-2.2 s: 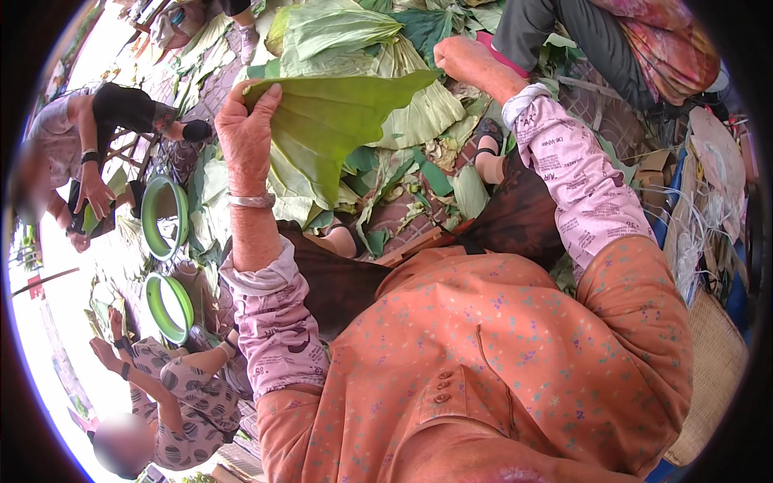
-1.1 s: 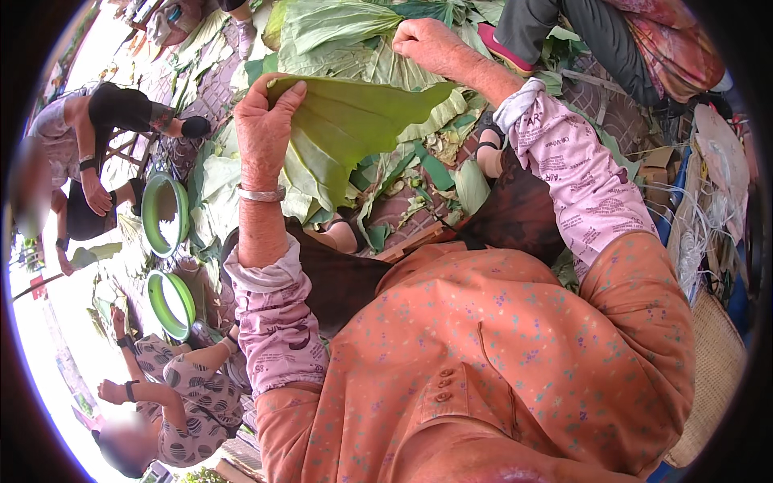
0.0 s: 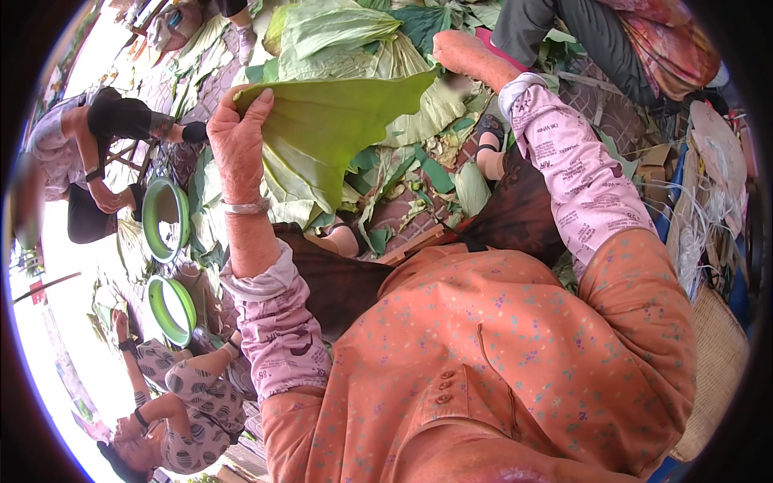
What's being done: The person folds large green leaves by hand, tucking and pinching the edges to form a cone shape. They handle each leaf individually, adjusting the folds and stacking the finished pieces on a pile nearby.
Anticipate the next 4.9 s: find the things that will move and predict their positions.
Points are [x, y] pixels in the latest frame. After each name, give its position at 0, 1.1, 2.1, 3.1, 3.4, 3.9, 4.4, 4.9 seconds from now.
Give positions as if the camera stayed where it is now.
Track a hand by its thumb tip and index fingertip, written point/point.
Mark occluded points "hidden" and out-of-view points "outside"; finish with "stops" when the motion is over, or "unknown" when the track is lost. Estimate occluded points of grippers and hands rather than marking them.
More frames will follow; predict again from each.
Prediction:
folded green lotus leaf: [329, 123] [319, 130] [185, 174] [236, 192] stops
pleated pale green lotus leaf: [338, 28] [338, 28] [338, 28] [338, 28] [338, 28] [311, 44] [309, 46] [312, 56]
left hand: [264, 91]/[260, 84] [252, 99]/[245, 91] [158, 170]/[153, 166] [441, 130]/[446, 115] [442, 149]/[442, 136] [429, 153]/[429, 138] [422, 158]/[423, 142] [422, 155]/[424, 140]
right hand: [440, 54]/[445, 54] [392, 69]/[388, 64] [431, 78]/[432, 82] [430, 37]/[441, 31] [402, 30]/[415, 35] [362, 44]/[368, 49] [350, 42]/[354, 7] [361, 71]/[366, 52]

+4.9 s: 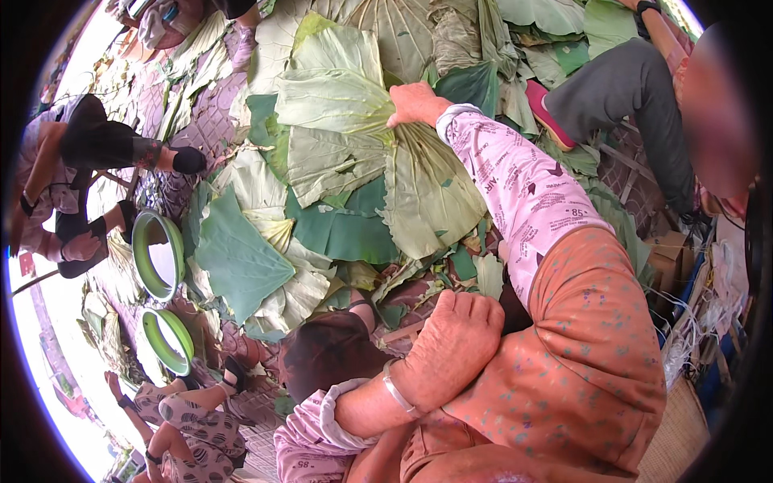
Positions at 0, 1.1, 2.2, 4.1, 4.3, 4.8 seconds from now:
large pale lotus leaf with a hole: [393, 30] [393, 30] [393, 30] [435, 177] [432, 178] [623, 171]
dark green lotus leaf: [469, 87] [308, 204] hidden hidden hidden hidden
yellow-green lotus leaf: [312, 27] [329, 99] hidden hidden hidden hidden
teal lotus leaf piece: [342, 229] [342, 229] [276, 149] [287, 145] [287, 145] hidden
left hand: [475, 331]/[480, 311] [481, 339]/[481, 318] [495, 334]/[483, 316] [489, 315]/[490, 307] [484, 310]/[486, 303] [345, 216]/[326, 188]
right hand: [392, 127]/[400, 100] [360, 89]/[377, 75] [304, 210]/[311, 197] [475, 235]/[489, 238] [481, 201]/[489, 202] [674, 84]/[639, 81]

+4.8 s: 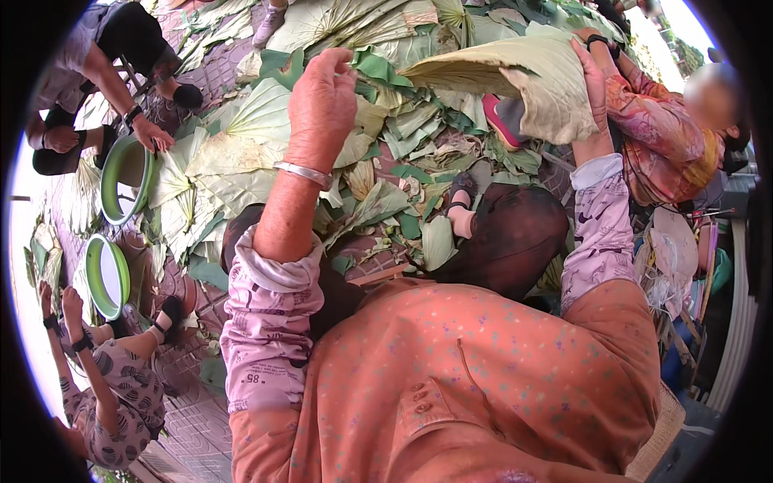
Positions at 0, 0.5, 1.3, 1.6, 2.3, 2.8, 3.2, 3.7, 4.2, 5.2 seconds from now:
large pale lotus leaf with a hole: [525, 75] [582, 113] [539, 92] [507, 93] [473, 124] [464, 124] [462, 136] [461, 144] [481, 197] [515, 160]
left hand: [355, 75]/[349, 60] [421, 104]/[427, 90] [388, 101]/[397, 93] [395, 115]/[402, 108] [394, 122]/[399, 115] [382, 122]/[383, 114] [380, 137]/[377, 133] [298, 90]/[319, 80] [308, 177]/[340, 166] [208, 41]/[226, 33]
right hand: [565, 42]/[539, 40] [638, 54]/[606, 42] [545, 49]/[553, 39] [531, 62]/[540, 53] [538, 64]/[537, 59] [536, 56]/[525, 50] [489, 73]/[490, 63] [568, 113]/[555, 88] [579, 80]/[571, 61] [648, 63]/[638, 50]

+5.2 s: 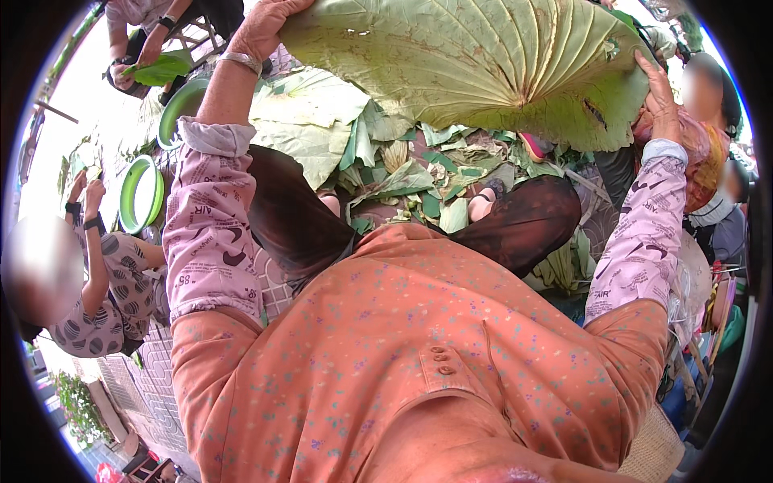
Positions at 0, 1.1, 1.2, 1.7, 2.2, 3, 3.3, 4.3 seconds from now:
large pale lotus leaf with a hole: [483, 60] [489, 95] [489, 99] [545, 136] [550, 158] [518, 189] [512, 186] [503, 205]
left hand: outside [297, 45]/[352, 35] [348, 80]/[388, 79] [391, 122]/[411, 134] [412, 154]/[435, 169] [407, 126]/[413, 122] [412, 136]/[419, 130] [329, 104]/[333, 94]
right hand: [638, 54]/[633, 48] [624, 76]/[616, 76] [615, 74]/[611, 72] [614, 77]/[602, 74] [647, 68]/[629, 60] [634, 190]/[625, 183] [633, 189]/[628, 183] [550, 290]/[543, 263]

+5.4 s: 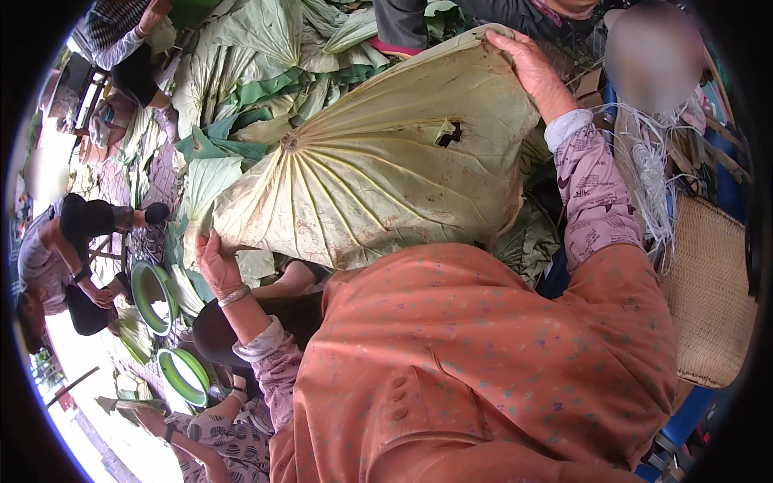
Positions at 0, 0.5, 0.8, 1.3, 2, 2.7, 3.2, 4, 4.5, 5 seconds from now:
large pale lotus leaf with a hole: [380, 163] [262, 107] [222, 99] [233, 226] [259, 166] [259, 162] [257, 173] [249, 181] [294, 174] [276, 161]
left hand: [213, 232]/[207, 216] [122, 209]/[115, 197] [111, 205]/[101, 192] [201, 119]/[207, 94] [183, 127]/[183, 105] [199, 122]/[197, 113] [221, 120]/[221, 116] [222, 124]/[220, 120] [246, 121]/[246, 115] [251, 118]/[244, 106]
right hand: [491, 33]/[480, 30] outside [428, 30]/[420, 29] [288, 45]/[259, 17] [222, 66]/[222, 51] [228, 101]/[222, 88] [230, 110]/[226, 108] [224, 107]/[226, 105] [252, 105]/[253, 104] [247, 97]/[251, 96]

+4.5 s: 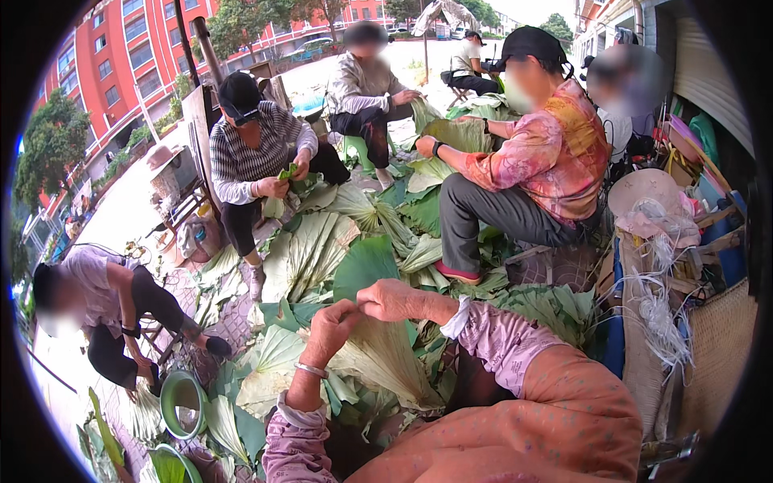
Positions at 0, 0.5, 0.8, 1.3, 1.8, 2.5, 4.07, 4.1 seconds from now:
large pale lotus leaf with a hole: [384, 362] [372, 350] [372, 351] [374, 353] [379, 351] stops
left hand: [356, 316]/[356, 311] [363, 316]/[358, 304] [363, 317]/[358, 306] [365, 322]/[361, 314] [366, 328]/[362, 320] [372, 334]/[364, 326] [372, 342]/[367, 339] [373, 343]/[367, 340]
right hand: [365, 306]/[364, 306] [362, 299]/[363, 299] [361, 297]/[362, 296] [359, 294]/[362, 295] [360, 289]/[362, 290] [360, 287]/[361, 288] [365, 276]/[367, 279] [365, 275]/[368, 278]

